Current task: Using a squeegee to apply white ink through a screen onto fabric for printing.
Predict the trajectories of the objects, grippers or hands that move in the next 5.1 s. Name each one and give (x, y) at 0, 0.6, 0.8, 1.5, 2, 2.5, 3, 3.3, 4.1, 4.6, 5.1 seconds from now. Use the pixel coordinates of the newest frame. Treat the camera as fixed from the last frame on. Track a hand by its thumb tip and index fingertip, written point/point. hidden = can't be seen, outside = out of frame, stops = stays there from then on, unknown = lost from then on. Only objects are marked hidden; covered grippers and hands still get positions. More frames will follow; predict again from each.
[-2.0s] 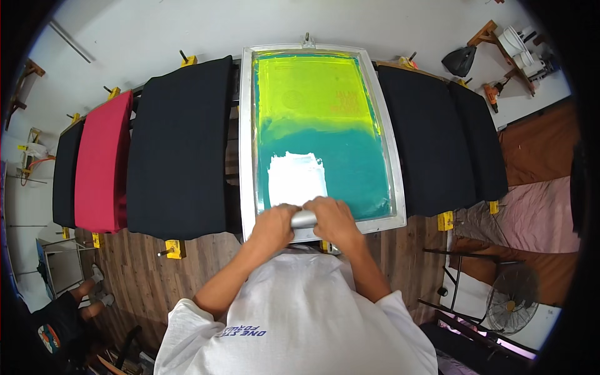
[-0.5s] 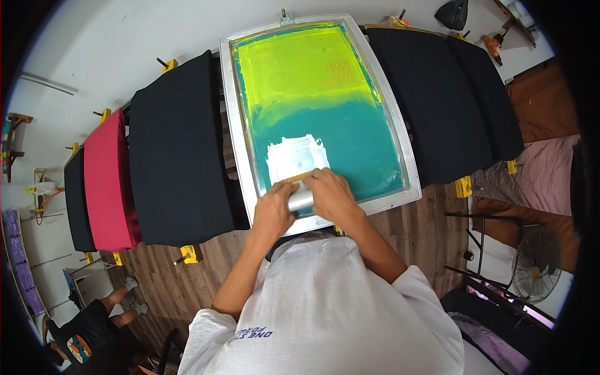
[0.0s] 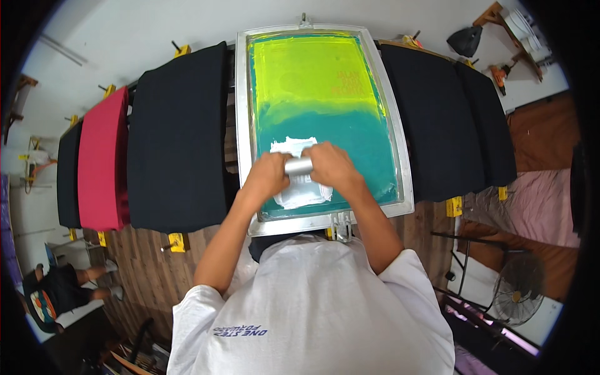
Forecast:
metal-handled squeegee with yellow blade: (298, 166) (309, 201) (300, 161) (307, 208) (305, 169) (306, 197) (304, 182) (303, 183) (302, 190) (303, 195) (303, 202)
left hand: (282, 175)/(292, 163) (291, 209)/(303, 194) (285, 170)/(295, 159) (294, 221)/(304, 201) (288, 181)/(297, 170) (291, 215)/(301, 191) (285, 193)/(298, 171) (286, 198)/(298, 171) (286, 212)/(299, 185) (285, 215)/(299, 188) (286, 224)/(299, 196)
right hand: (318, 169)/(308, 162) (328, 202)/(316, 193) (320, 165)/(310, 157) (327, 216)/(316, 200) (324, 175)/(316, 168) (325, 206)/(314, 192) (324, 186)/(308, 170) (323, 186)/(307, 170) (322, 199)/(307, 183) (324, 204)/(308, 186) (324, 211)/(307, 194)

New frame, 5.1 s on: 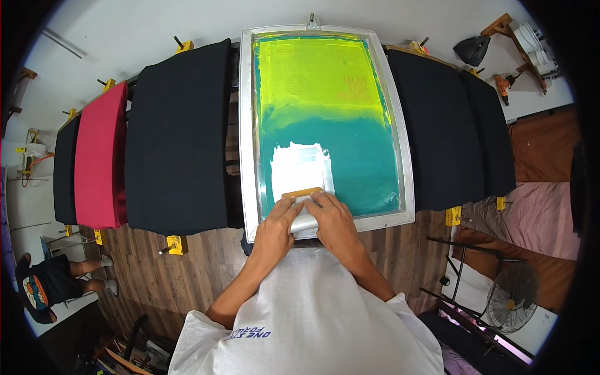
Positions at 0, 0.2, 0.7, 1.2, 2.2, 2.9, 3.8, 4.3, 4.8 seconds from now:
metal-handled squeegee with yellow blade: (304, 209) (305, 213) (305, 216) (307, 223) (306, 219) (295, 197) (301, 199) (295, 168) (299, 218)
left hand: (286, 231)/(301, 203) (284, 229)/(302, 205) (286, 234)/(302, 211) (289, 242)/(304, 217) (287, 235)/(303, 209) (281, 207)/(294, 186) (285, 204)/(295, 188) (280, 180)/(289, 165) (283, 226)/(294, 205)
right hand: (324, 219)/(309, 202) (322, 218)/(310, 205) (326, 226)/(311, 208) (327, 233)/(313, 215) (325, 223)/(312, 210) (314, 197)/(305, 186) (318, 201)/(307, 186) (314, 177)/(304, 168) (317, 216)/(304, 205)

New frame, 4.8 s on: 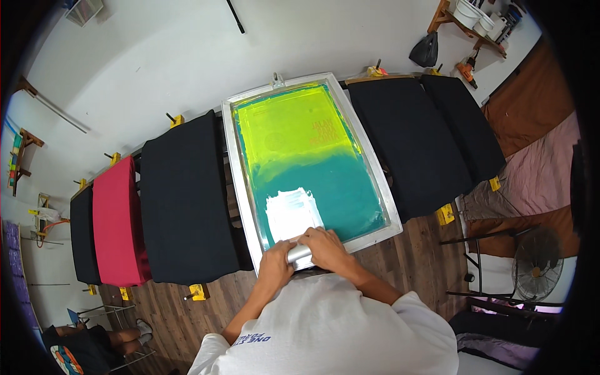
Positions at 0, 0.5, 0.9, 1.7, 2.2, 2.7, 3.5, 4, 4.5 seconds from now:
metal-handled squeegee with yellow blade: (299, 252) (286, 213) (291, 221) (305, 247) (299, 223) (296, 211) (307, 242) (299, 231) (295, 225)
left hand: (286, 261)/(292, 242) (275, 220)/(283, 207) (277, 228)/(287, 214) (291, 255)/(299, 240) (286, 231)/(294, 217) (283, 220)/(289, 209) (292, 250)/(301, 233) (284, 246)/(296, 225) (286, 234)/(291, 217)
right hand: (314, 247)/(301, 241) (302, 212)/(292, 206) (305, 220)/(298, 214) (320, 247)/(309, 240) (315, 222)/(303, 216) (311, 211)/(299, 205) (324, 243)/(310, 235) (308, 239)/(299, 228) (314, 230)/(296, 218)

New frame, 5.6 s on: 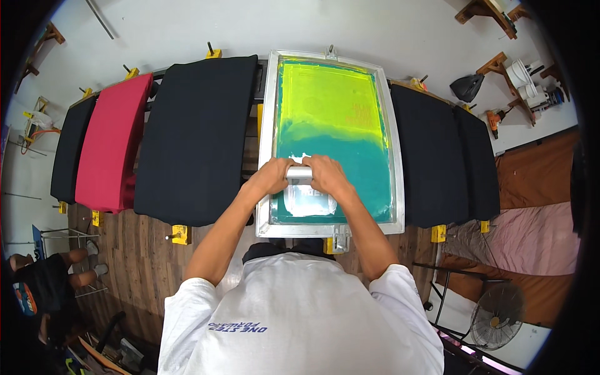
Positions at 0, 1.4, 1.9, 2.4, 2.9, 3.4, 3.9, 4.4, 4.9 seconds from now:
metal-handled squeegee with yellow blade: (299, 173) (301, 200) (312, 172) (320, 186) (320, 202) (307, 194) (314, 201) (305, 199) (315, 185)
left hand: (280, 177)/(294, 168) (279, 217)/(301, 194) (292, 176)/(309, 161) (302, 191)/(314, 182) (302, 202)/(313, 197) (297, 204)/(306, 189) (299, 209)/(316, 193) (287, 217)/(306, 190) (299, 191)/(307, 179)
right hand: (315, 178)/(306, 168) (309, 211)/(304, 198) (327, 177)/(314, 165) (335, 195)/(326, 182) (334, 210)/(322, 195) (320, 213)/(311, 193) (330, 219)/(319, 199) (317, 208)/(309, 194) (329, 192)/(317, 179)

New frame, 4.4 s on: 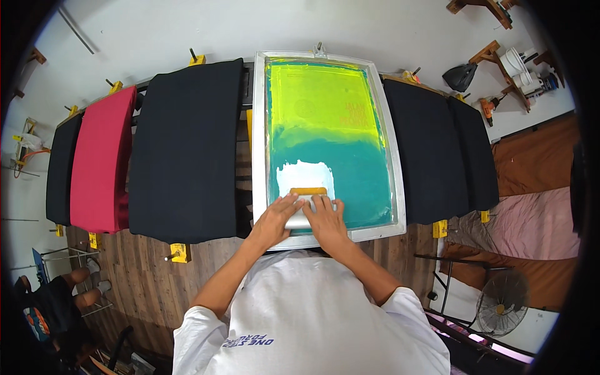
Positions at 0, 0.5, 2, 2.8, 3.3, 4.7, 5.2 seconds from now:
metal-handled squeegee with yellow blade: (303, 207) (312, 192) (319, 182) (306, 173) (309, 212) (312, 184) (314, 217)
left hand: (286, 226)/(304, 198) (296, 200)/(304, 186) (301, 184)/(308, 177) (291, 178)/(302, 166) (291, 225)/(304, 204) (298, 192)/(307, 181) (296, 231)/(307, 211)
right hand: (316, 215)/(306, 201) (327, 198)/(314, 186) (332, 187)/(319, 175) (321, 176)/(312, 168) (326, 221)/(316, 205) (330, 191)/(317, 179) (329, 225)/(320, 214)

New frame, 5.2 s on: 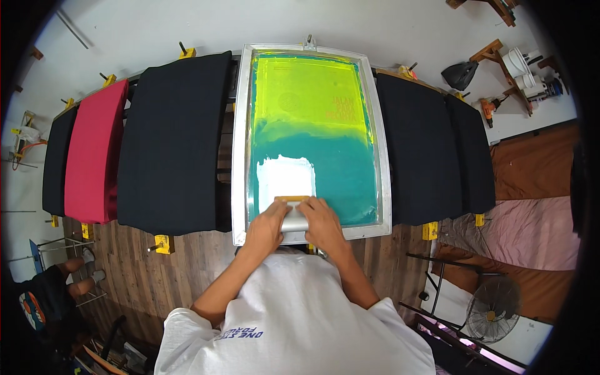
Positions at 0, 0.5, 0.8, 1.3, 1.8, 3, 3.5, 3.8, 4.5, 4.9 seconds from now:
metal-handled squeegee with yellow blade: (294, 214) (293, 204) (293, 194) (289, 191) (290, 199) (290, 211) (292, 215) (292, 220) (292, 226) (292, 231)
left hand: (276, 227)/(288, 208) (274, 223)/(286, 197) (274, 213)/(287, 185) (274, 212)/(287, 184) (273, 217)/(288, 189) (274, 230)/(288, 203) (276, 235)/(289, 208) unknown
right hand: (310, 223)/(301, 210) (311, 218)/(297, 198) (310, 204)/(296, 187) (308, 203)/(295, 184) (306, 209)/(295, 191) (309, 224)/(294, 206) (307, 226)/(295, 210) (307, 228)/(296, 214) (308, 236)/(296, 221) (309, 240)/(297, 225)

